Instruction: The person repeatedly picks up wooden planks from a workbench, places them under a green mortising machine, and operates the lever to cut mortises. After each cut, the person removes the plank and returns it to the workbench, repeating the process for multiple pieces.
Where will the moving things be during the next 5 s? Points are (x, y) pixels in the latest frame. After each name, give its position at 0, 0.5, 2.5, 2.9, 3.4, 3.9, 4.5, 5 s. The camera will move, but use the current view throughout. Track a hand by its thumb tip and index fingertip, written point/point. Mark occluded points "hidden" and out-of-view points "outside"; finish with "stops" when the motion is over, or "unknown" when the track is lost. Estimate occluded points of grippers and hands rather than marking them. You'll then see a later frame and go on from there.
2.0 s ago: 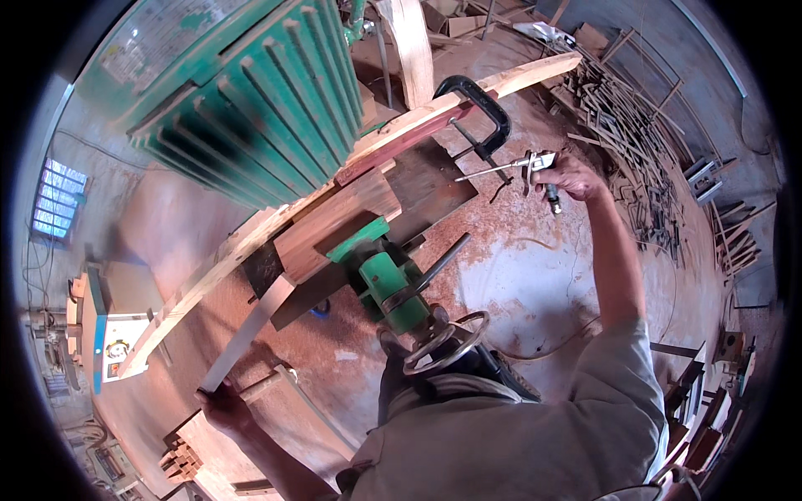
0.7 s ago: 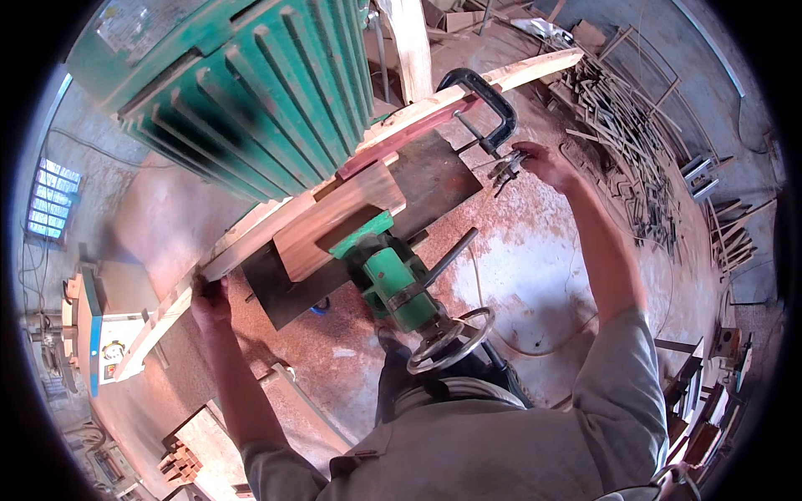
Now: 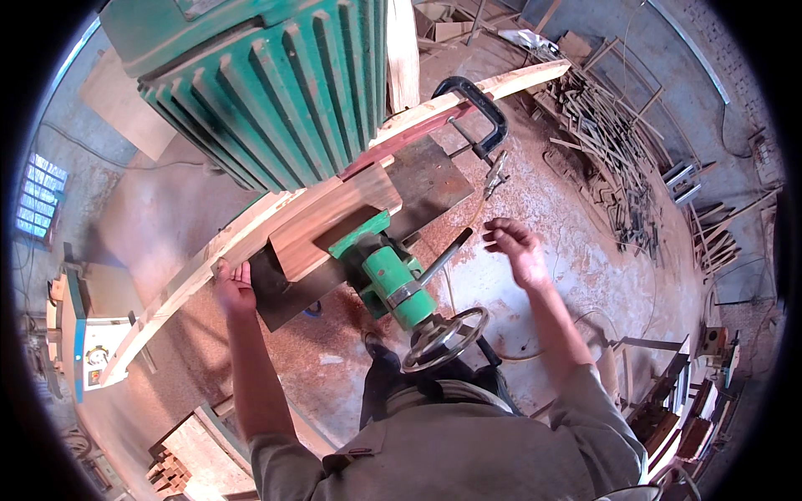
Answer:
green feed lever with white handle: hidden hidden (729, 73) (725, 131) (709, 184) (676, 221) (627, 244) (604, 250)
right hand: (499, 231)/(493, 222) (333, 305)/(348, 299) unknown

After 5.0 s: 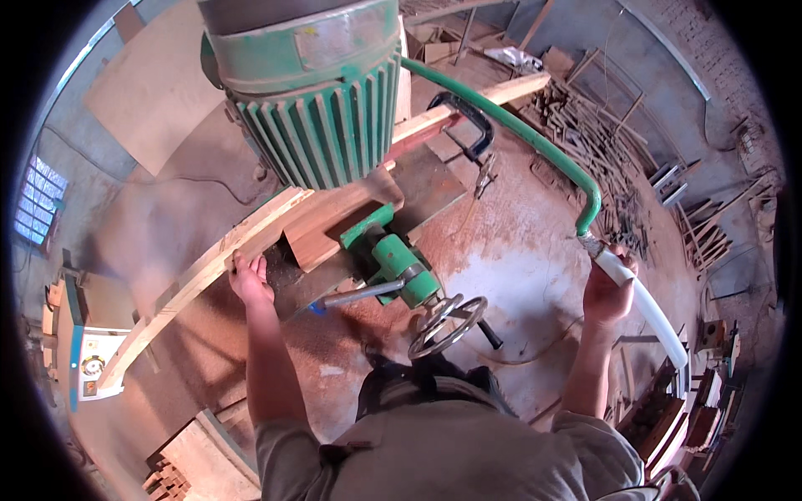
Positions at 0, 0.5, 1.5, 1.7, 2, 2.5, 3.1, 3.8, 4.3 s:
short wooden plank: (286, 225) (295, 218) (283, 228) (240, 260) (231, 343) (286, 422) outside outside outside
metal vise clamp lever: (361, 294) (361, 294) (449, 247) stops
left hand: (238, 249)/(239, 249) (247, 244)/(247, 247) (235, 259)/(239, 256) (186, 305)/(189, 294) (225, 396)/(227, 389) (294, 446)/(288, 436) outside outside (254, 498)/outside

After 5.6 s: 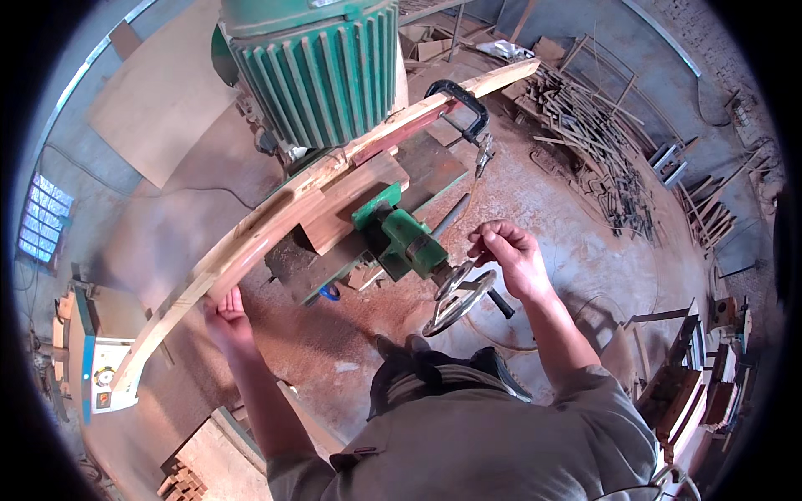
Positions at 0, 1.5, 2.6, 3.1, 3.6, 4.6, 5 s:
short wooden plank: (263, 244) (298, 218) (296, 215) stops
metal vise clamp lever: (450, 215) (427, 229) (369, 273) stops
left hand: (204, 299)/(208, 287) (253, 249)/(253, 247) (252, 245)/(257, 245) stops
right hand: (489, 232)/(478, 235) (428, 190)/(416, 206) unknown

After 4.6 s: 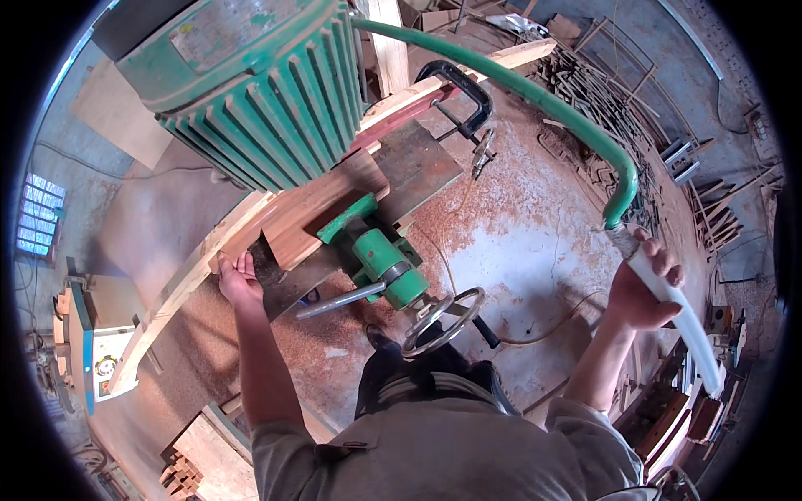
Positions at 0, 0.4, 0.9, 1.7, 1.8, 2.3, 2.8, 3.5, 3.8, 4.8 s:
short wooden plank: (266, 222) (264, 219) (273, 209) (244, 243) (214, 269) (206, 307) (247, 295) (247, 233) (267, 219) (274, 219)
metal vise clamp lever: (340, 301) (340, 301) (340, 301) (340, 301) (340, 301) (340, 301) (340, 301) (340, 301) (340, 301) (324, 310)
left hand: (220, 253)/(226, 250) (219, 253)/(226, 250) (235, 244)/(238, 240) (206, 272)/(213, 268) (181, 298)/(185, 295) (207, 349)/(182, 326) (213, 355)/(220, 344) (194, 274)/(199, 270) (215, 257)/(222, 254) (227, 258)/(232, 251)

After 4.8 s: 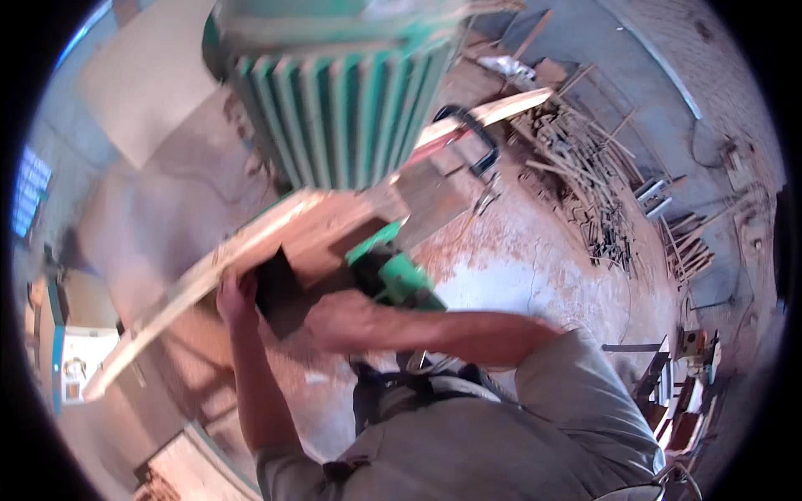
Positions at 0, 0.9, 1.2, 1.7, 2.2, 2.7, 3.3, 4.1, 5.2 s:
short wooden plank: (281, 237) (277, 238) (281, 238) (281, 239) (280, 236) (280, 236) (281, 238) (284, 232) (193, 324)
green feed lever with white handle: hidden hidden hidden hidden (675, 161) (640, 211) (600, 244) hidden hidden
metal vise clamp lever: (341, 328) (399, 316) stops
left hand: (230, 272)/(233, 265) (223, 279)/(222, 273) (222, 277)/(222, 270) (223, 277)/(221, 270) (222, 278)/(219, 270) (223, 279)/(221, 271) (223, 278)/(222, 270) (235, 256)/(238, 257) (170, 365)/(170, 351)

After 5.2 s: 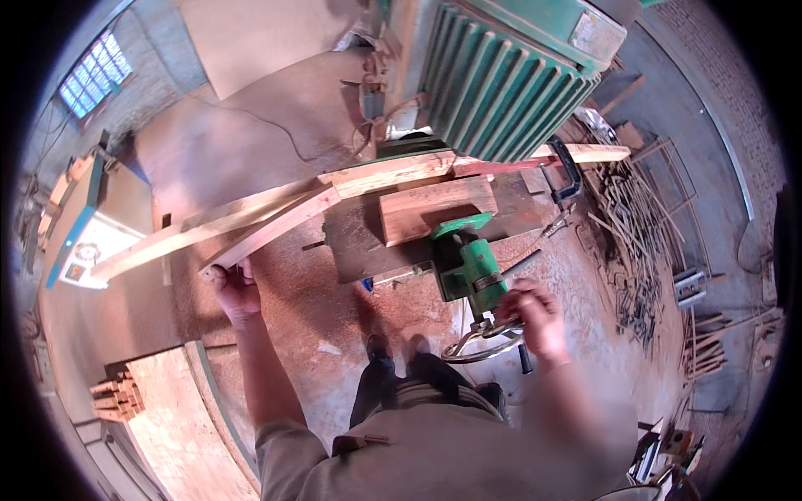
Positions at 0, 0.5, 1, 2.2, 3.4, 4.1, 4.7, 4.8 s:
short wooden plank: (271, 230) (366, 339) (278, 399) outside outside outside hidden hidden
short wooden plank: hidden hidden hidden hidden (115, 419) (238, 420) (271, 271) (284, 236)
left hand: (212, 267)/(219, 255) (316, 392)/(326, 381) (311, 445)/(293, 443) outside (142, 422)/(142, 416) (192, 423)/(192, 408) (186, 308)/(196, 302) (200, 275)/(209, 267)
right hand: (522, 298)/(515, 289) (377, 341)/(365, 327) (306, 397)/(295, 376) (300, 388)/(309, 390) (313, 389)/(320, 389) (303, 422)/(302, 412) (532, 322)/(522, 315) (543, 323)/(534, 317)

